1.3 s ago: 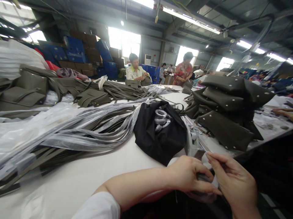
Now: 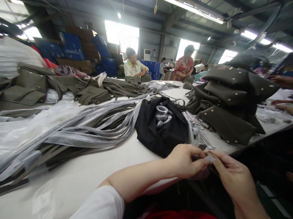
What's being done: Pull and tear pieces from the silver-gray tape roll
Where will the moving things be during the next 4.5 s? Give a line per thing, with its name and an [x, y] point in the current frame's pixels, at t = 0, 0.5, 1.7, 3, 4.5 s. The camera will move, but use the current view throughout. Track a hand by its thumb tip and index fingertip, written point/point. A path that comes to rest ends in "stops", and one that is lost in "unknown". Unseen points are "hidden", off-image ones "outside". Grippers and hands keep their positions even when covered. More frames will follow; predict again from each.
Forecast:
plastic-sleeved olive strap: [201, 170] [202, 169] [188, 149] [194, 147] [188, 138]
white paper strip: [210, 159] [200, 161] [192, 145] [195, 145] [189, 134]
left hand: [211, 163]/[206, 165] [209, 169]/[201, 156] [196, 139]/[189, 142] [192, 134]/[193, 144] [192, 138]/[191, 132]
right hand: [210, 156]/[205, 151] [205, 164]/[202, 161] [204, 143]/[203, 144] [196, 150]/[199, 161] [183, 158]/[183, 163]

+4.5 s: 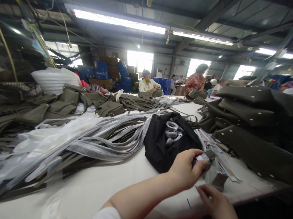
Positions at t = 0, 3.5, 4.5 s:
plastic-sleeved olive strap: [201, 163] [169, 125] [169, 125]
plastic-sleeved olive strap: hidden [221, 191] [240, 198]
left hand: [207, 164]/[205, 155] [210, 167]/[199, 178] [216, 198]/[218, 204]
right hand: [197, 188]/[198, 195] [238, 210]/[234, 214] [226, 195]/[228, 206]

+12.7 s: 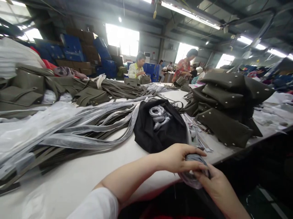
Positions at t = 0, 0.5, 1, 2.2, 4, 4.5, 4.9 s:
plastic-sleeved olive strap: [194, 170] [194, 171] [192, 166] [183, 144] [190, 157] [189, 156] [193, 152]
left hand: [207, 170]/[208, 158] [206, 159]/[200, 157] [200, 150]/[200, 154] [185, 137]/[186, 138] [194, 147]/[194, 144] [196, 149]/[196, 145] [198, 152]/[199, 148]

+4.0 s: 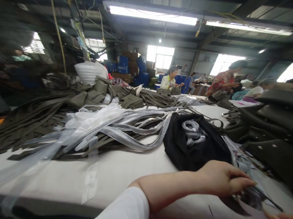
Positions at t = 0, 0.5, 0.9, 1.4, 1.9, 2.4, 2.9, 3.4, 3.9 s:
plastic-sleeved olive strap: [245, 198] [243, 196] [252, 192] [247, 212] outside outside outside outside [248, 211]
white paper strip: hidden hidden [279, 218] [262, 206] [282, 212] [275, 213] [272, 212] [259, 213] [261, 208]
left hand: [253, 186]/[251, 181] [256, 190]/[255, 185] [264, 196]/[263, 191] [271, 198]/[265, 200] outside outside outside/[259, 202] outside [279, 205]/[269, 206]

